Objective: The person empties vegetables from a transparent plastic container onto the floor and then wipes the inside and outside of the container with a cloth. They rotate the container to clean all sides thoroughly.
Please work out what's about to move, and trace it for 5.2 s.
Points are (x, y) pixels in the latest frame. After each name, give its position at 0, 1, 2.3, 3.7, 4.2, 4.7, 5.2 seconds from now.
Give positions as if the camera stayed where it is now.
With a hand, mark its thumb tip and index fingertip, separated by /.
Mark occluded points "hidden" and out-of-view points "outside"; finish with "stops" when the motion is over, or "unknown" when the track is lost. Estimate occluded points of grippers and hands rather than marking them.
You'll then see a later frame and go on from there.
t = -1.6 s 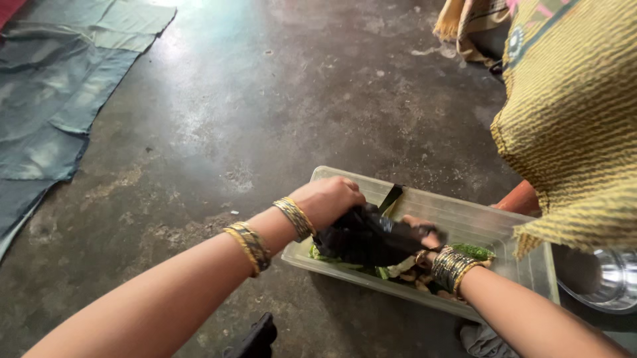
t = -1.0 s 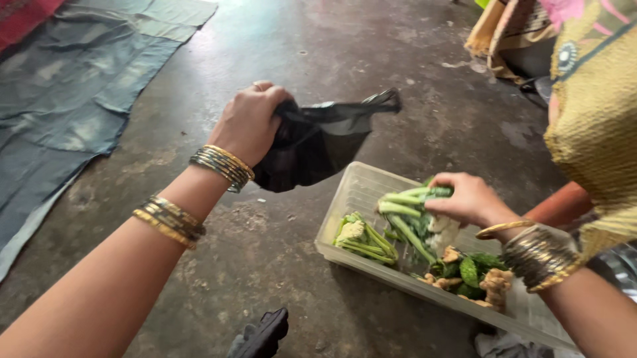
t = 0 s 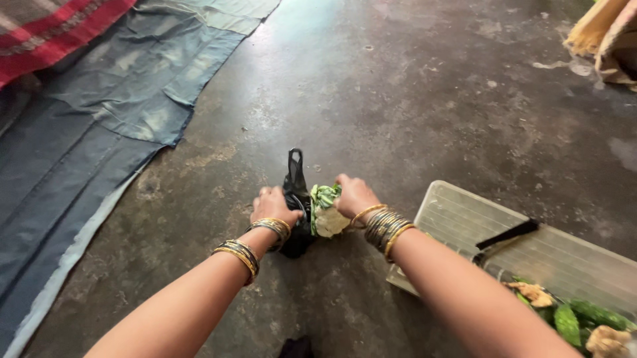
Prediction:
transparent plastic container: (518, 268) (518, 268) (518, 268) (460, 211) (388, 139) (363, 103) (347, 63)
black plastic bag: (296, 217) (280, 210) stops
small cauliflower with long green stalks: (431, 275) (426, 270) (296, 268) (283, 261) stops
pile of ginger, green gourds and chillies: (572, 323) (572, 323) (572, 323) (505, 239) (420, 136) (389, 100) hidden
left hand: (298, 211)/(281, 192) (414, 284)/(432, 252) (302, 272)/(292, 253) (356, 150)/(365, 128) (300, 104)/(301, 71) (291, 81)/(298, 44) (266, 61)/(296, 25)
right hand: (336, 197)/(337, 182) (553, 308)/(521, 286) (509, 244)/(495, 247) (580, 265)/(587, 265) (487, 176)/(488, 177) (450, 161)/(449, 161) (424, 150)/(423, 149)

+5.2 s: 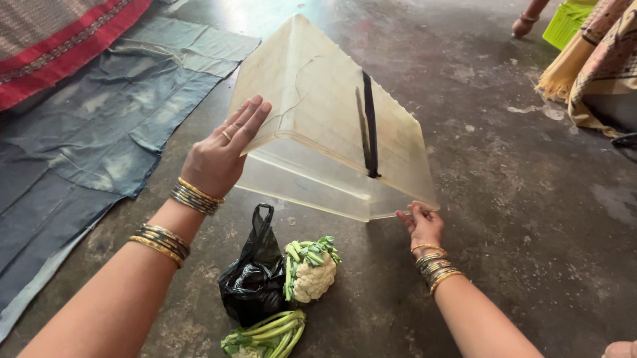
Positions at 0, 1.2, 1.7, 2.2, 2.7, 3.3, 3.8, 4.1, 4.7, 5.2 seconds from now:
transparent plastic container: (328, 129) (334, 187) (323, 172) (300, 199) (291, 131) (321, 146) (452, 284) (475, 317) outside outside
left hand: (237, 137)/(268, 104) (318, 261)/(350, 255) (299, 258)/(335, 250) (300, 324)/(327, 322) (253, 233)/(293, 247) (216, 165)/(268, 114) (351, 241)/(392, 164) (404, 267)/(454, 195) (499, 328)/(586, 258) (519, 353)/(610, 274)
right hand: (416, 206)/(415, 205) (417, 214)/(402, 215) (392, 226)/(404, 212) (400, 201)/(391, 194) (382, 207)/(391, 188) (461, 181)/(465, 173) (614, 296)/(623, 291) outside outside outside

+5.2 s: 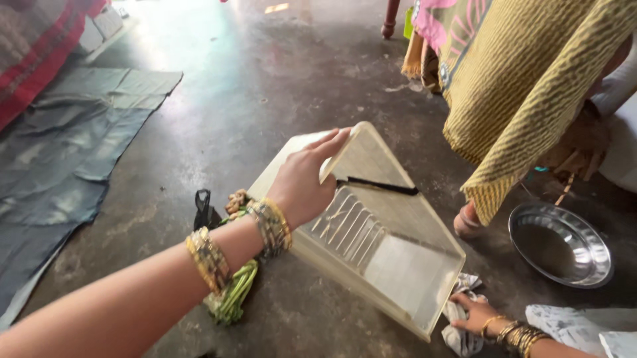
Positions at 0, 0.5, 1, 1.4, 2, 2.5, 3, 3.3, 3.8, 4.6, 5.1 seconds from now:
transparent plastic container: (358, 227) (364, 227) (378, 238) (374, 261) (369, 250) (343, 255) (339, 239) (339, 242) (342, 240) (335, 240) (352, 252)
light grey wiping cloth: (463, 318) (507, 296) (332, 288) (349, 286) (329, 303) (341, 267) (301, 246) (343, 267) (306, 270) (408, 285) (384, 269)
left hand: (326, 176)/(347, 125) (330, 180)/(358, 130) (368, 200)/(374, 161) (351, 222)/(359, 181) (364, 259)/(386, 218) (290, 270)/(333, 226) (274, 213)/(313, 168) (272, 214)/(312, 164) (262, 211)/(292, 158) (294, 220)/(342, 165) (302, 226)/(353, 167)
right hand: (447, 325)/(446, 295) (510, 292)/(510, 297) (333, 232)/(324, 208) (357, 267)/(352, 260) (290, 238)/(295, 206) (331, 251)/(333, 243) (301, 245)/(302, 233) (330, 262)/(330, 254) (308, 284)/(299, 277) (425, 211)/(379, 210) (376, 255)/(383, 242)

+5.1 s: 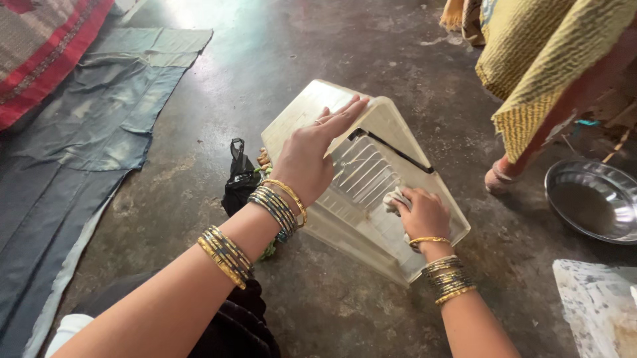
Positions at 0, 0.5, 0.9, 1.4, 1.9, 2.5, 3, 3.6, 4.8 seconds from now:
transparent plastic container: (366, 179) (363, 167) (368, 158) (393, 162) (401, 170) (399, 155) (412, 169) (420, 178) (407, 171)
light grey wiping cloth: (398, 202) (371, 205) (393, 218) (403, 236) (402, 217) (414, 240) (409, 244) (394, 257) (400, 274)
left hand: (319, 156)/(370, 92) (326, 160)/(383, 109) (359, 176)/(415, 120) (376, 158)/(459, 125) (382, 151)/(464, 119) (405, 168)/(472, 138) (410, 163)/(493, 151) (407, 171)/(496, 166) (390, 163)/(477, 158)
right hand: (394, 204)/(402, 193) (370, 217)/(367, 216) (376, 225)/(375, 219) (384, 248)/(383, 248) (400, 229)/(394, 224) (372, 224)/(372, 208) (384, 251)/(374, 244) (395, 241)/(396, 219) (393, 273)/(375, 270)

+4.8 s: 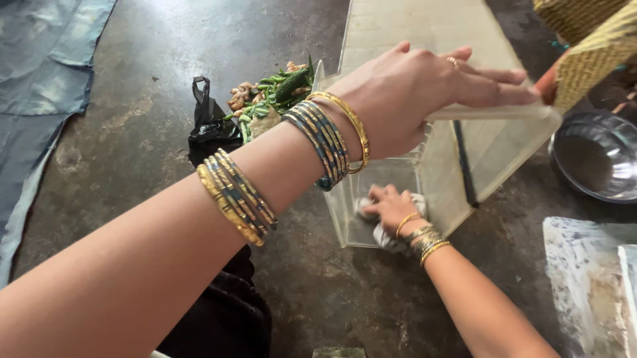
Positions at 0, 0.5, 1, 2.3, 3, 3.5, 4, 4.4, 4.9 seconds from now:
transparent plastic container: (433, 114) (439, 117) (428, 102) (446, 108) (449, 99) (449, 94) (448, 99) (448, 100) (468, 75)
light grey wiping cloth: (391, 221) (385, 224) (389, 210) (407, 249) (393, 224) (400, 216) (400, 243) (411, 207) (410, 212)
left hand: (411, 104)/(529, 98) (428, 103)/(550, 98) (403, 104)/(513, 87) (454, 34)/(576, 4) (492, 46)/(590, 26) (530, 22)/(588, 7) (521, 22)/(594, 4) (537, 28)/(593, 16) (536, 50)/(605, 25)
right hand: (384, 220)/(365, 218) (389, 205)/(381, 184) (374, 172)/(371, 164) (387, 237)/(377, 236) (374, 182)/(386, 168) (399, 170)/(404, 151) (408, 212)/(412, 212) (423, 124)/(430, 121) (391, 163)/(393, 161)

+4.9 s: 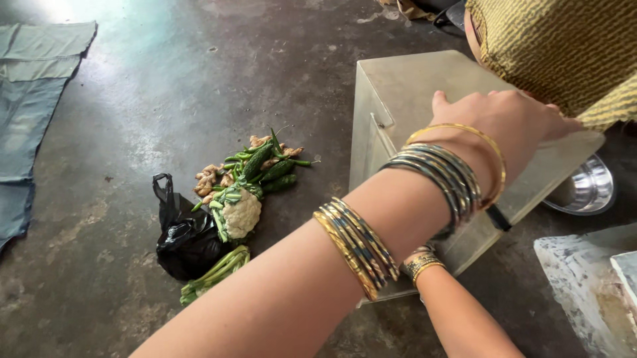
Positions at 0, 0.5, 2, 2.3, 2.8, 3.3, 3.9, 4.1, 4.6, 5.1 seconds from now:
transparent plastic container: (453, 164) (449, 177) (453, 175) (456, 195) (425, 211) (411, 233) (396, 223) (392, 231) (401, 281) (395, 309)
light grey wiping cloth: (406, 279) (404, 281) (382, 277) (394, 303) (387, 243) (355, 140) (345, 174) (342, 184) (335, 206) (348, 285)
left hand: (520, 143)/(577, 115) (516, 138)/(574, 122) (493, 152)/(581, 131) (488, 156)/(593, 139) (409, 154)/(516, 104) (358, 125)/(431, 74) (335, 134)/(395, 90) (346, 142)/(399, 98) (326, 190)/(372, 150) (323, 224)/(362, 193)
right hand: (372, 224)/(373, 222) (398, 253)/(402, 253) (383, 244)/(389, 228) (412, 270)/(407, 270) (403, 230)/(396, 206) (340, 143)/(364, 100) (302, 149)/(292, 116) (312, 153)/(302, 120) (340, 227)/(330, 211) (354, 295)/(339, 277)

